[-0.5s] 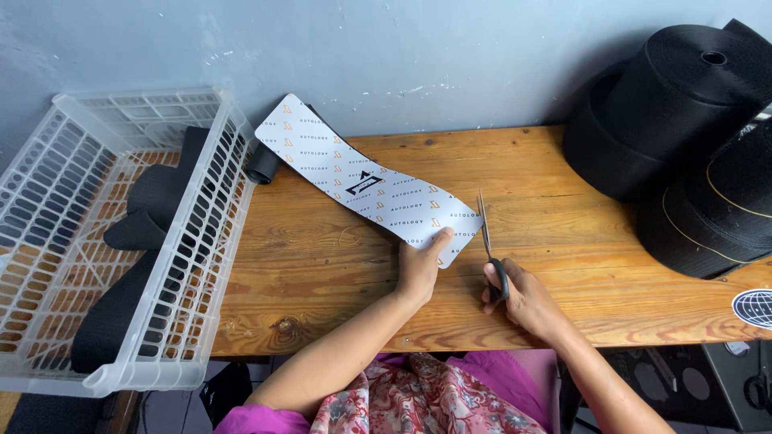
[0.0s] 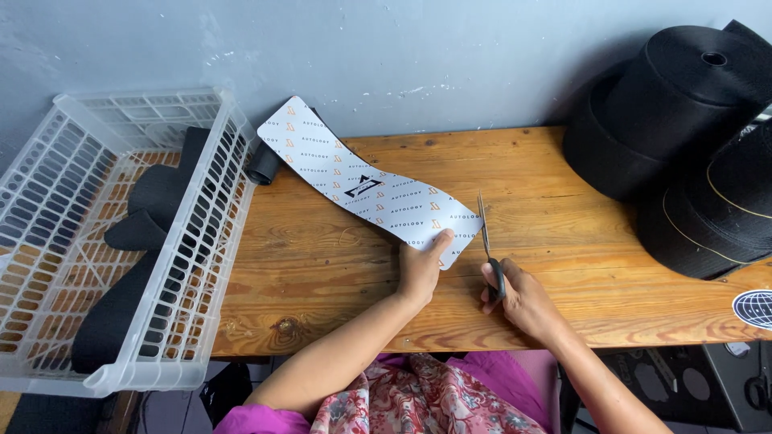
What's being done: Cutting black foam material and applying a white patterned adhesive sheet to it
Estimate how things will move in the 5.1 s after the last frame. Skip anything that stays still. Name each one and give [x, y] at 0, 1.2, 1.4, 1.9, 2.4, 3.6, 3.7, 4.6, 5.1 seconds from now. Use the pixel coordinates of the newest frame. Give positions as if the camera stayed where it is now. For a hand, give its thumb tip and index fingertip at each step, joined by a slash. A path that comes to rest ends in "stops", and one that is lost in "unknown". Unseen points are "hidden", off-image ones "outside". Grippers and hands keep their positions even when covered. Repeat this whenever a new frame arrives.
white patterned sheet: [364, 189] [366, 188] [367, 188] [365, 187] [377, 179] [393, 212] [397, 224] [416, 235] [428, 242]
black-handled scissors: [489, 251] [512, 232] [509, 226] [498, 226] stops
curling black foam strip: [367, 222] [371, 222] [371, 222] [371, 224] [381, 150] [422, 178] [424, 191] [573, 95] [423, 185]
left hand: [451, 227]/[445, 228] [451, 226]/[444, 224] [455, 226]/[446, 223] [453, 220]/[446, 219] [459, 218]/[457, 219] [335, 215]/[339, 219] [343, 222]/[345, 222] [349, 218]/[346, 209] [346, 184]/[336, 168]
right hand: [483, 262]/[487, 287] [521, 251]/[541, 239] [523, 247]/[534, 234] [481, 223]/[483, 225] [492, 203]/[494, 204] [564, 193]/[567, 196] [561, 195]/[562, 192] [594, 103]/[596, 102] [460, 135]/[452, 124]

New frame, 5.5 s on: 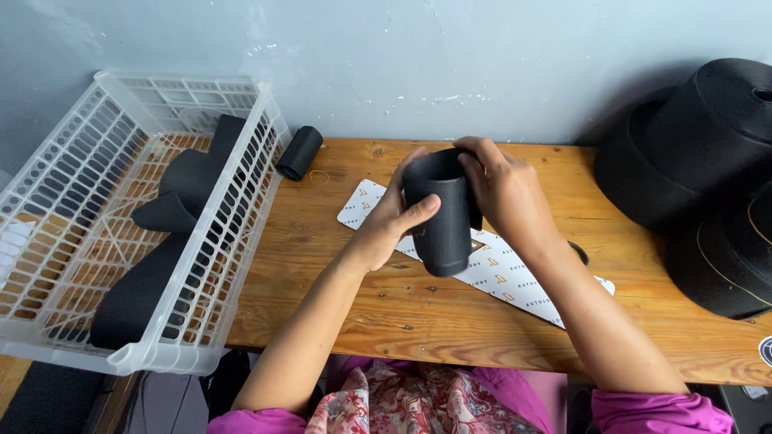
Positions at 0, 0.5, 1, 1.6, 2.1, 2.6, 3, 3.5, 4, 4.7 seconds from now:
white patterned sheet: [480, 257] [480, 257] [480, 257] [480, 257] [480, 257] [480, 257] [455, 258] [477, 250] [469, 253] [469, 253]
black-handled scissors: [575, 252] [575, 252] [575, 252] [575, 252] [575, 252] [575, 252] [575, 252] [575, 252] [575, 252] [546, 178]
curling black foam strip: [440, 211] [204, 79] [189, 98] [179, 101] [181, 122] [129, 176] stops
small black foam roll: [299, 153] [299, 153] [299, 153] [299, 153] [299, 153] [299, 153] [299, 153] [299, 153] [308, 150] [440, 191]
left hand: [437, 199]/[419, 152] [189, 49]/[165, 39] [208, 112]/[158, 88] [201, 112]/[154, 88] [204, 128]/[157, 104] [219, 100]/[167, 64] [380, 259]/[375, 210] [386, 256]/[369, 225] [319, 165]/[293, 137] [427, 190]/[431, 179]
right hand: [462, 160]/[459, 147] [450, 210]/[450, 192] [446, 257]/[447, 228] [446, 258]/[449, 231] [400, 223]/[394, 196] [323, 225]/[315, 202] [454, 284]/[452, 246] [450, 274]/[443, 242] [450, 287]/[440, 252] [538, 191]/[549, 169]

